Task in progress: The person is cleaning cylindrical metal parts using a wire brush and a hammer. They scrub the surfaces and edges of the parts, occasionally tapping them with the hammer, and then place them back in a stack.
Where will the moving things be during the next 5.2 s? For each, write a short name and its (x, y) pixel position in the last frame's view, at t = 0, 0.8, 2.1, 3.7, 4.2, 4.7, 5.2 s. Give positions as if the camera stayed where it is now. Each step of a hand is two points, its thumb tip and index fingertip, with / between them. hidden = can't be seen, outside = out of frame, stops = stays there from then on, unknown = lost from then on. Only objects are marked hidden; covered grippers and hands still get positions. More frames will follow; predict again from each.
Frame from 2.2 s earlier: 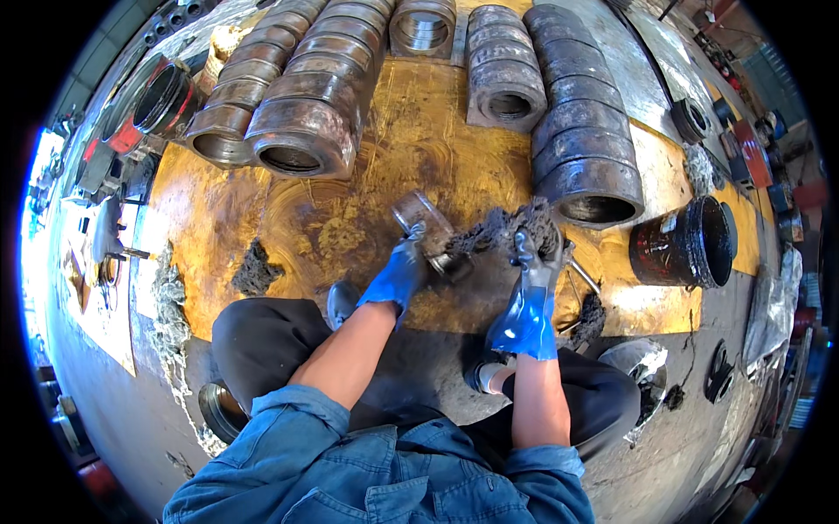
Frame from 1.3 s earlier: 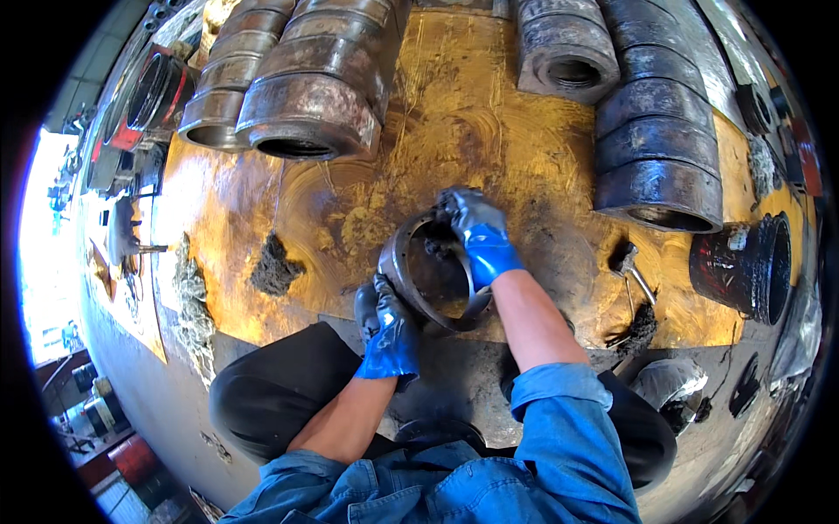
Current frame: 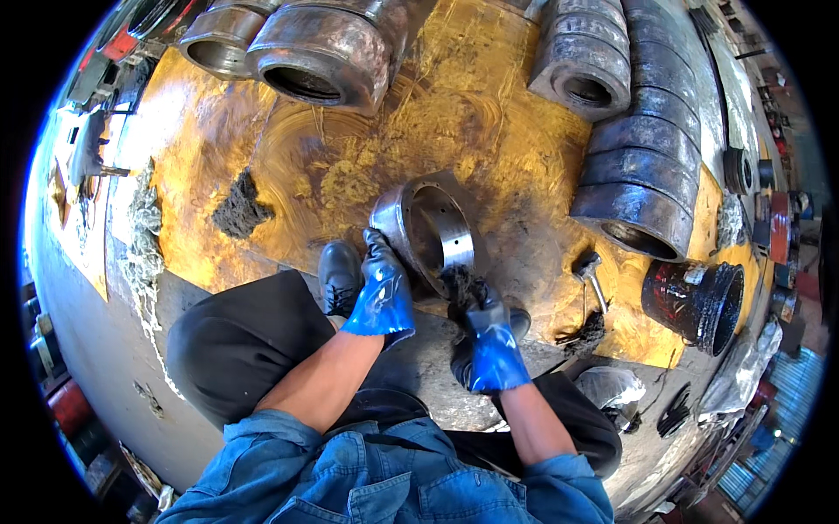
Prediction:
shiny steel ring housing: (425, 236) (424, 241) (450, 204) (511, 254) (481, 212) (487, 207) (490, 215)
dark greasy wad of rag: (461, 287) (438, 197) (478, 186) (456, 241) outside (320, 9) (306, 2)
left hand: (378, 232)/(398, 225) (375, 228)/(405, 228) (461, 191)/(491, 195) (445, 249)/(465, 245) outside (288, 11)/(304, 5) (455, 201)/(442, 193)
right hand: (461, 295)/(461, 276) (435, 181)/(431, 174) (471, 175)/(483, 160) (473, 267)/(477, 237) (509, 218)/(527, 207) (516, 220)/(530, 212) (518, 224)/(520, 220)

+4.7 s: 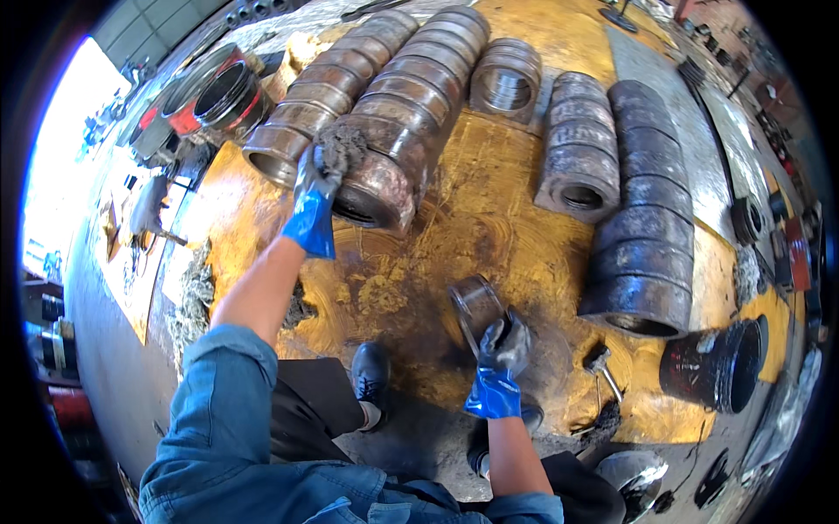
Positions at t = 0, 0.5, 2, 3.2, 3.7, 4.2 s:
shiny steel ring housing: (478, 313) (484, 319) (466, 312) (470, 274) (484, 111) (498, 98)
left hand: (318, 150)/(330, 145) (456, 310)/(447, 304) (405, 93)/(388, 81) (393, 182)/(392, 174) (392, 178)/(393, 181) (389, 185)/(388, 187)
right hand: (502, 321)/(515, 313) (506, 325)/(511, 321) (474, 317)/(480, 321) (481, 281)/(481, 291) (484, 105)/(482, 116) (515, 94)/(502, 108)

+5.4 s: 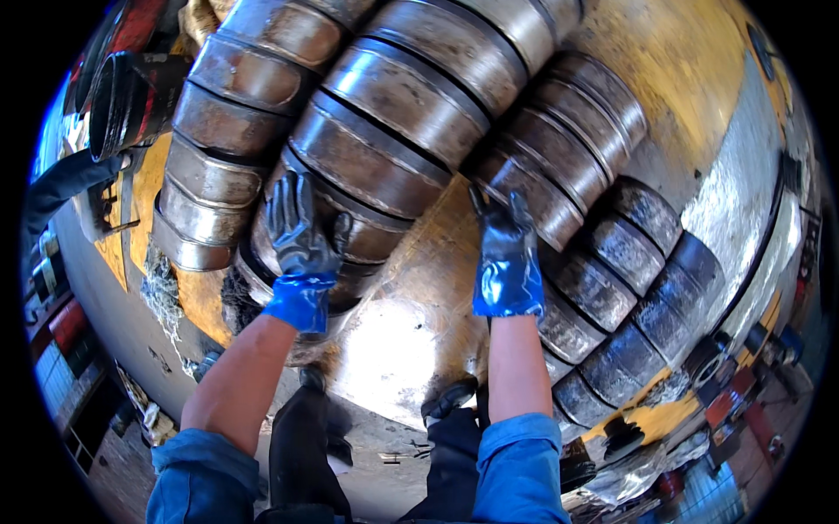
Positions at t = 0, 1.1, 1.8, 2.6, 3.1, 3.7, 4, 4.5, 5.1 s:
shiny steel ring housing: (527, 196) (528, 226) stops
thick mottled steel housing: (556, 363) (556, 363) (547, 378) (549, 389) (532, 396) (438, 406) (398, 408) (385, 408) (377, 417)
left hand: (342, 236)/(306, 194) (335, 189)/(307, 156) (497, 345)/(512, 341) (509, 344)/(526, 333) (487, 352)/(504, 341) (388, 385)/(410, 371) (360, 396)/(382, 383) (368, 390)/(389, 385) (365, 390)/(388, 383)
right hand: (515, 198)/(514, 188) (589, 399)/(614, 396) (588, 394)/(612, 393) (590, 392)/(613, 390) (590, 391)/(615, 390) (586, 391)/(609, 389) (568, 393)/(584, 383) (436, 396)/(443, 388) (426, 396)/(432, 385)

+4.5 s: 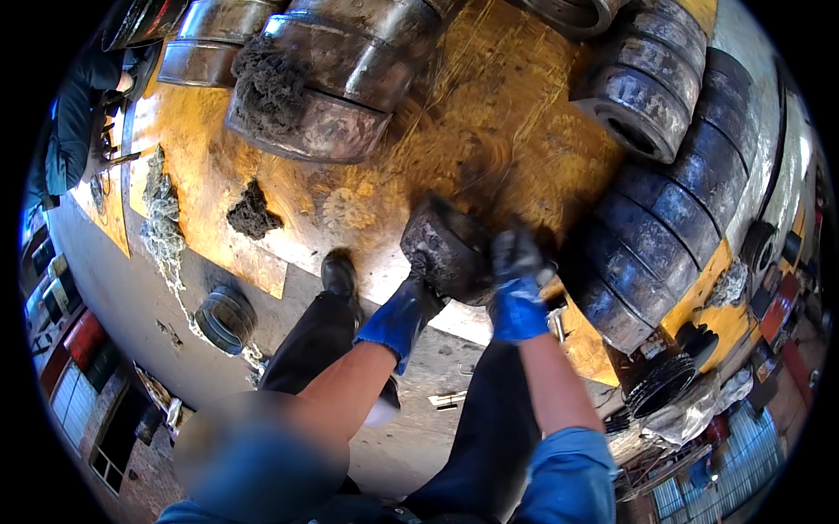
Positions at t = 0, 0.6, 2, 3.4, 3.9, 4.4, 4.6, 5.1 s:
left hand: (418, 248)/(444, 249) (414, 246)/(444, 244) (391, 328)/(392, 324) (407, 273)/(421, 274) (410, 339)/(414, 335) (366, 347)/(375, 336) (380, 351)/(391, 336) (379, 378)/(391, 366)
right hand: (514, 234)/(520, 228) (503, 230)/(507, 221) (433, 300)/(426, 288) (426, 333)/(429, 320) (416, 331)/(412, 321) (422, 345)/(412, 338) (420, 356)/(409, 349) outside

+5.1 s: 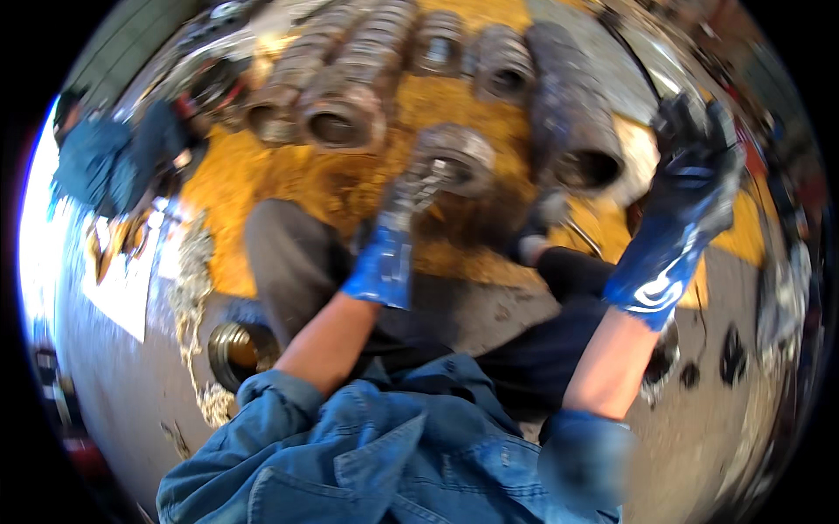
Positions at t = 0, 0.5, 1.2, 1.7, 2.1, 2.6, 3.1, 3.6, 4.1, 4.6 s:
thick mottled steel housing: (454, 160) (454, 160) (454, 160) (454, 160) (454, 160) (454, 160) (452, 156) (449, 159) (461, 192) (454, 188)
T-handled metal scraper: hidden (596, 311) (577, 330) (609, 302) (639, 272) (695, 156) (644, 124) (621, 127) (636, 117) (500, 205)
left hand: (415, 183)/(421, 166) (405, 189)/(412, 190) (411, 208)/(420, 208) (409, 218)/(420, 221) (423, 222)/(431, 225) (421, 209)/(434, 215) (437, 148)/(447, 166) (417, 168)/(427, 179) (445, 185)/(463, 185) (476, 185)/(503, 197)
right hand: (732, 156)/(704, 108) (601, 311)/(594, 314) (553, 368)/(557, 370) (558, 365)/(562, 365) (650, 293)/(646, 291) (714, 143)/(697, 123) (657, 132)/(637, 122) (628, 127)/(616, 131) (638, 128)/(629, 123) (533, 218)/(518, 199)

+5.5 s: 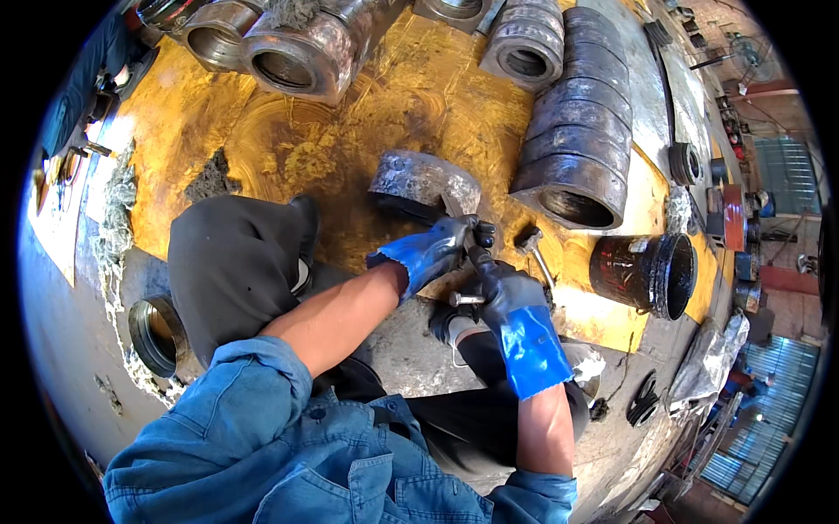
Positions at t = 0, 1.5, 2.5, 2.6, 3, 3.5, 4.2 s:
T-handled metal scraper: (471, 244) (449, 240) (429, 219) (429, 223) (409, 194) (422, 193) hidden
left hand: (475, 222)/(488, 233) (461, 215)/(475, 211) (438, 196)/(458, 192) (435, 192)/(455, 187) (425, 180)/(445, 173) (427, 179)/(443, 174) (433, 179)/(446, 173)
right hand: (486, 301)/(477, 262) (452, 279)/(453, 252) (431, 250)/(429, 239) (433, 249)/(430, 239) (421, 231)/(423, 225) unknown

